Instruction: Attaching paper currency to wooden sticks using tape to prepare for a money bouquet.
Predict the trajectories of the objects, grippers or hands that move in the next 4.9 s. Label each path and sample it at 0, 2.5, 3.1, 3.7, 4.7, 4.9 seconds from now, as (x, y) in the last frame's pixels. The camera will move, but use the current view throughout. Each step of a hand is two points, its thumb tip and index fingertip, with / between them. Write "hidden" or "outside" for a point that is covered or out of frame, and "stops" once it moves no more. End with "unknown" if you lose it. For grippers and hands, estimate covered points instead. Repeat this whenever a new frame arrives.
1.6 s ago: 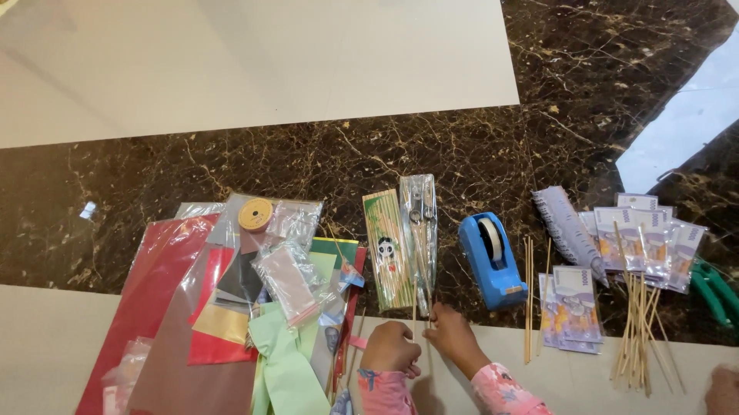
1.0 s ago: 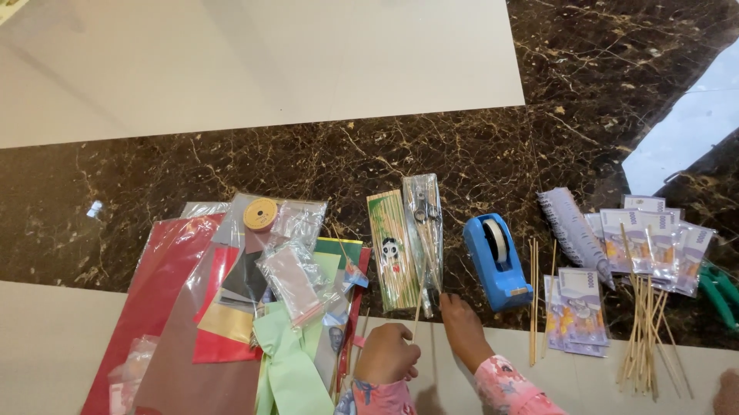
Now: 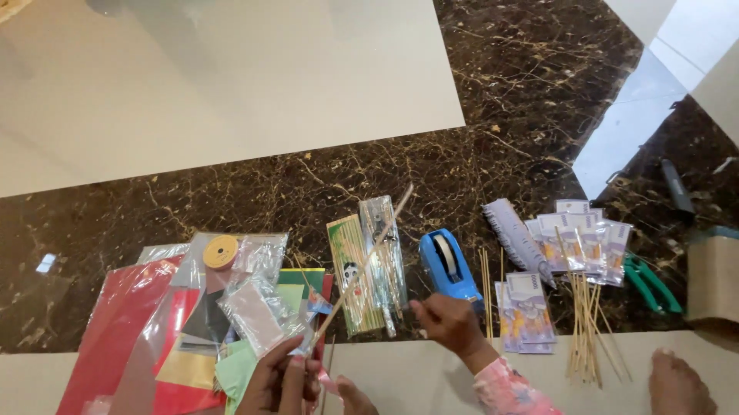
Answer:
long wooden stick: (363, 267) (497, 300) (483, 280) (420, 274) (593, 331) (599, 367)
black and grey utility knife: (677, 189) (649, 272) outside outside outside outside
left hand: (297, 365)/(299, 346) outside/(474, 409) (484, 376)/(486, 375) (428, 379)/(440, 352) (470, 392)/(492, 387) (483, 398)/(503, 395)
right hand: (416, 304)/(434, 322) (659, 271)/(655, 267) (638, 397)/outside outside outside outside

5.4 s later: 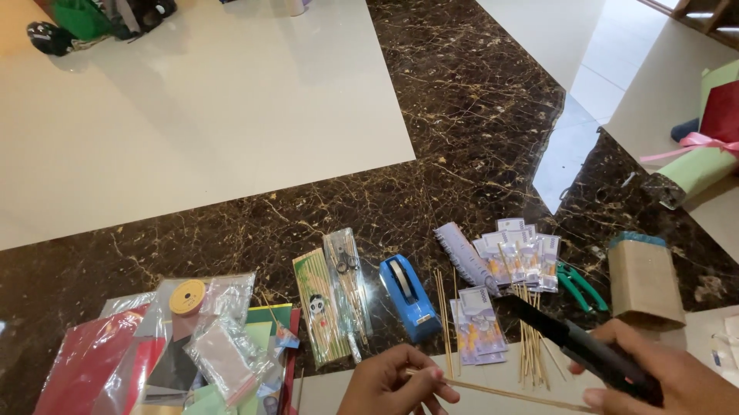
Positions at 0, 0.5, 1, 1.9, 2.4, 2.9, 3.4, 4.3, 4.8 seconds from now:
long wooden stick: (525, 398) (511, 378) (515, 364) (514, 371) (520, 371) (524, 368) (522, 367) (503, 356) (499, 363)
black and grey utility knife: (587, 349) (572, 351) (553, 362) (556, 377) (551, 381) (549, 383) (543, 383) (560, 372) (561, 375)
left hand: (437, 374)/(436, 380) (427, 364)/(427, 357) (422, 365)/(417, 358) (424, 368)/(416, 364) (428, 370)/(420, 369) (430, 376)/(424, 373) (426, 380)/(417, 380) (401, 381)/(394, 380) (393, 388)/(386, 386)
right hand: (591, 391)/(579, 366) (577, 393)/(574, 379) (580, 381)/(552, 351) (586, 396)/(543, 355) (588, 400)/(535, 358) (590, 401)/(532, 359) (580, 407)/(532, 360) (603, 391)/(550, 345) (606, 391)/(554, 350)

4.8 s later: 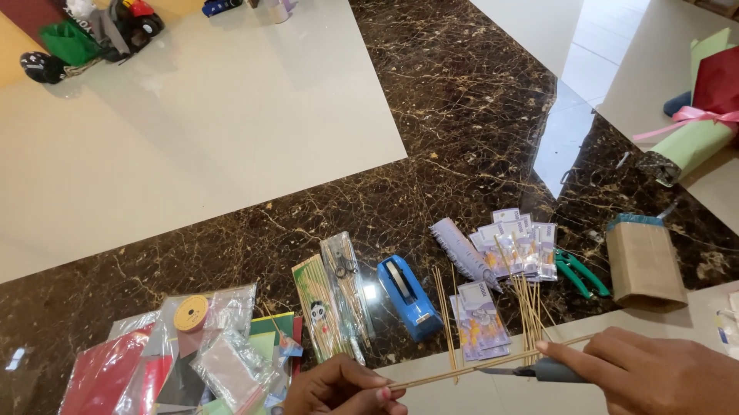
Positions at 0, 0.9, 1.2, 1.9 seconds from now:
long wooden stick: (491, 364) (469, 382) (461, 363) (402, 319)
black and grey utility knife: (559, 371) (671, 286) (593, 327) (495, 330)
left hand: (386, 396)/(379, 394) (333, 399)/(324, 400) (335, 375)/(328, 370) (406, 352)/(408, 338)
right hand: (606, 386)/(550, 346) (673, 316)/(641, 283) (589, 372)/(587, 360) (491, 389)/(498, 387)

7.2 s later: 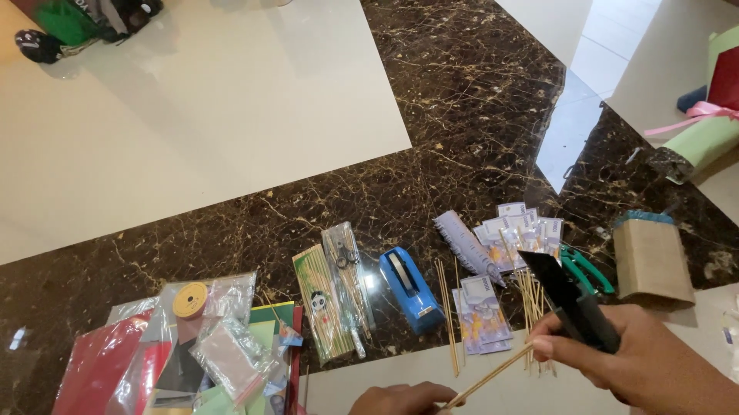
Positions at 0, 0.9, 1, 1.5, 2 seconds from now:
long wooden stick: (485, 380) (373, 327) (378, 332) (493, 391) (474, 388)
black and grey utility knife: (572, 302) (541, 311) (549, 312) (569, 343) (580, 364)
left hand: outside/(457, 399) (372, 332)/(375, 326) (368, 336)/(371, 331) (431, 395)/(436, 391) outside
right hand: (542, 341)/(544, 358) (523, 350)/(525, 355) (531, 348)/(534, 356) (562, 379)/(566, 382) (573, 391)/(585, 351)

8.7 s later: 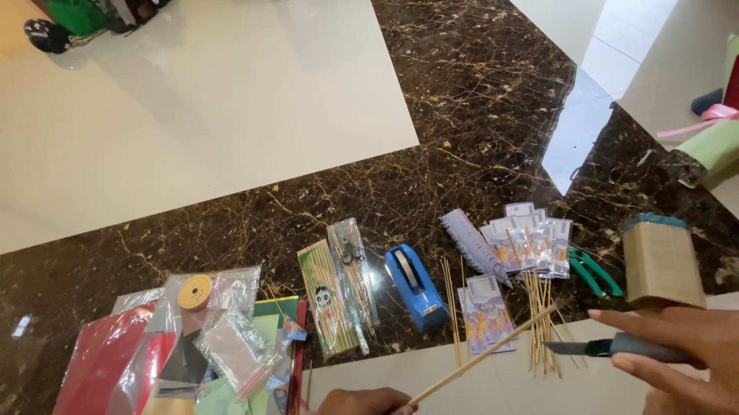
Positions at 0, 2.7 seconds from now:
long wooden stick: (476, 361) (493, 407)
black and grey utility knife: (633, 349) (558, 402)
left hand: (408, 411)/(406, 412) outside
right hand: (623, 357)/(595, 316) (577, 409)/(513, 372)

